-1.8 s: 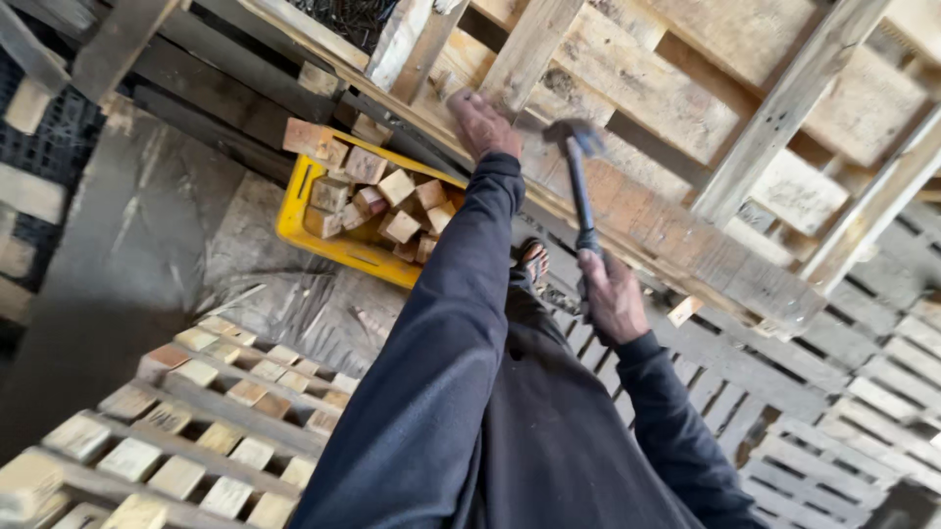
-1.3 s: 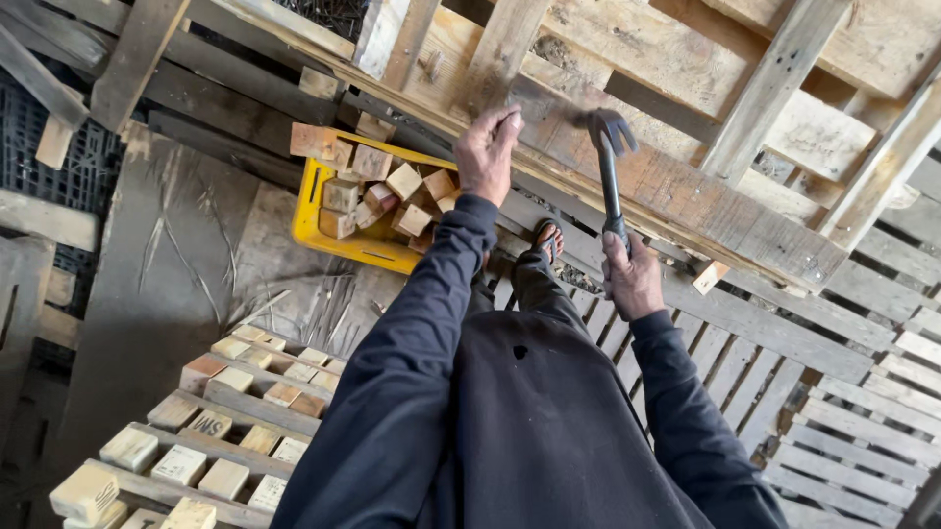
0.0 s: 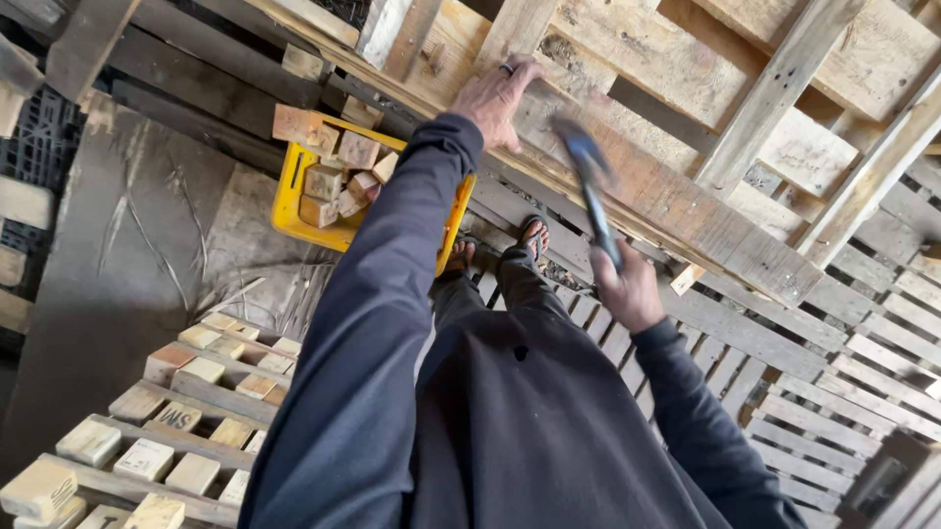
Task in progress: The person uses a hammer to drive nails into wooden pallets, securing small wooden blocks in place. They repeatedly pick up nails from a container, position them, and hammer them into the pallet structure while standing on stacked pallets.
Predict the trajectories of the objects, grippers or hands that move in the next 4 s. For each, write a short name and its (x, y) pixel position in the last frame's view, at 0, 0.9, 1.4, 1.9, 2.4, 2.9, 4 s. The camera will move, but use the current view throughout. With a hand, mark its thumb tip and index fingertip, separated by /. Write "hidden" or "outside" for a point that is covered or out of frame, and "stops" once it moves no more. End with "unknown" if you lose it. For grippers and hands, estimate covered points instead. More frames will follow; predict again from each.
claw hammer: (594, 206) hidden hidden (590, 181) outside outside hidden
weathered brown board with blocks attached: (669, 203) (669, 203) (669, 203) (669, 203) (692, 190) (625, 141) (243, 502)
left hand: (519, 151)/(544, 67) (520, 144)/(543, 67) (522, 144)/(545, 65) (511, 138)/(531, 68) (538, 173)/(501, 166) (595, 107)/(594, 114) outside
right hand: (600, 254)/(601, 262) (811, 320)/(777, 294) (862, 368)/(803, 330) (608, 224)/(598, 247) outside (741, 20)/outside (234, 464)/(233, 443)

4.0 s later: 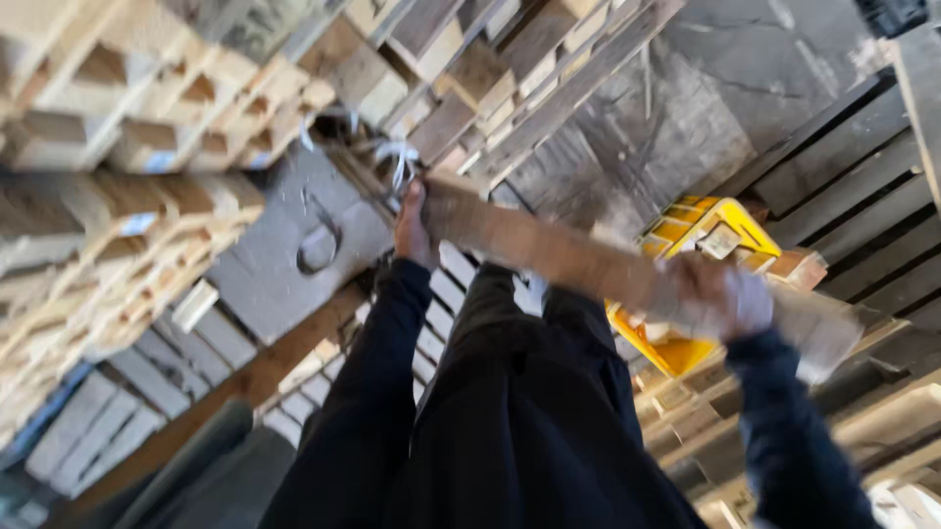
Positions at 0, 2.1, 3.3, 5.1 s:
weathered brown board with blocks attached: (625, 275) (506, 44) hidden hidden
left hand: (410, 190)/(420, 185) (501, 205)/(506, 196) (604, 348)/(637, 323) outside
right hand: (661, 277)/(666, 269) (629, 262)/(628, 252) (596, 388)/(604, 394) outside

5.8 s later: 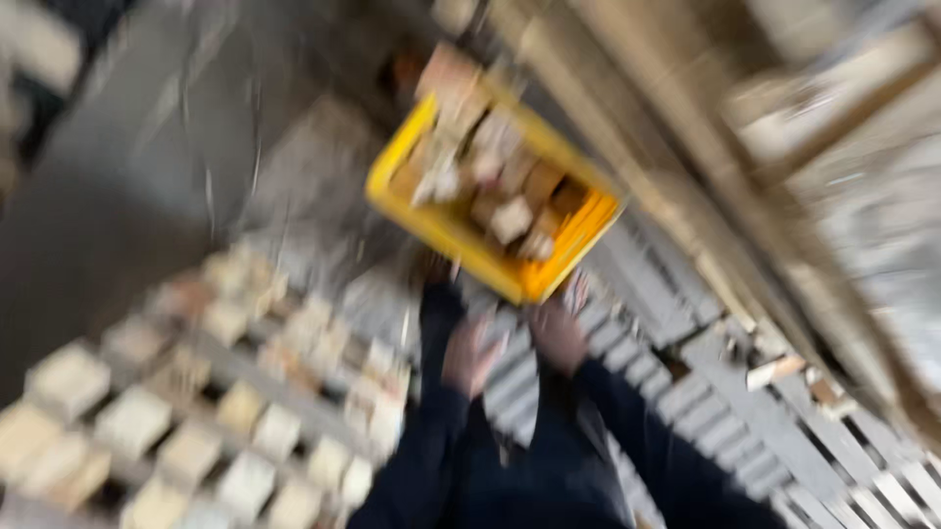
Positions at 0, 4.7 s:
right hand: (530, 319)/(526, 299) (500, 100)/(497, 109)

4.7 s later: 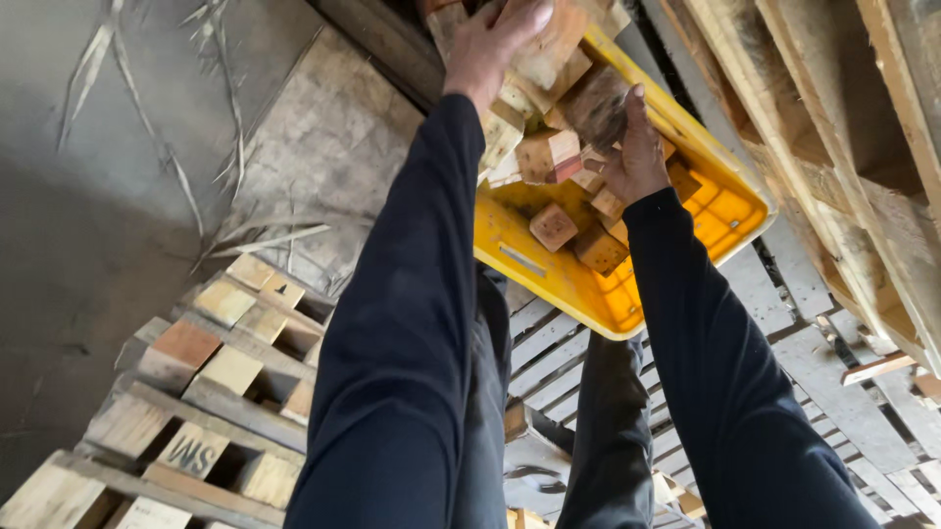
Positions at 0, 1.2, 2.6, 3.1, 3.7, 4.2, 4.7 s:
bunch of wooden blocks: (566, 71) outside hidden hidden hidden hidden hidden
right hand: (635, 58)/(612, 64) outside unknown

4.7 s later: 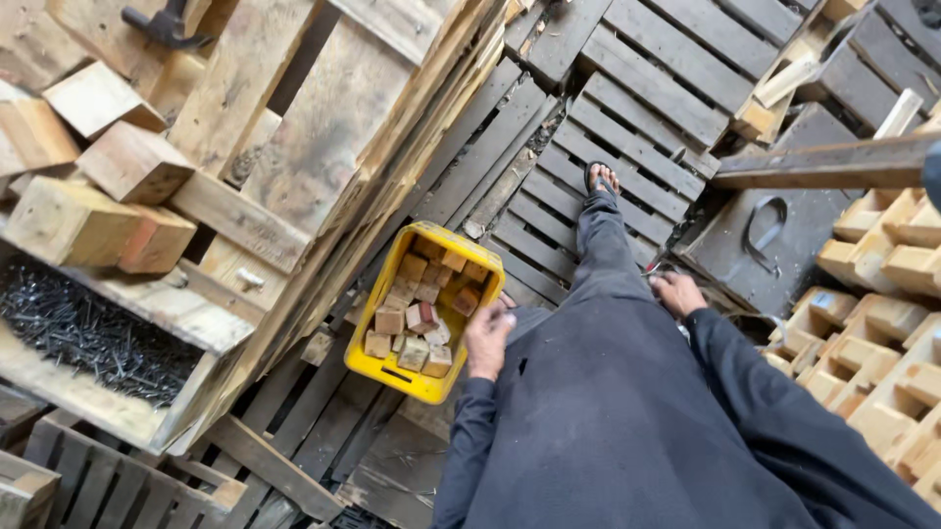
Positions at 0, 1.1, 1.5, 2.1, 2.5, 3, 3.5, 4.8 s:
left hand: (507, 313)/(498, 296) (564, 47)/(551, 73) outside outside outside outside outside outside
right hand: (639, 268)/(640, 275) outside outside outside outside outside outside outside

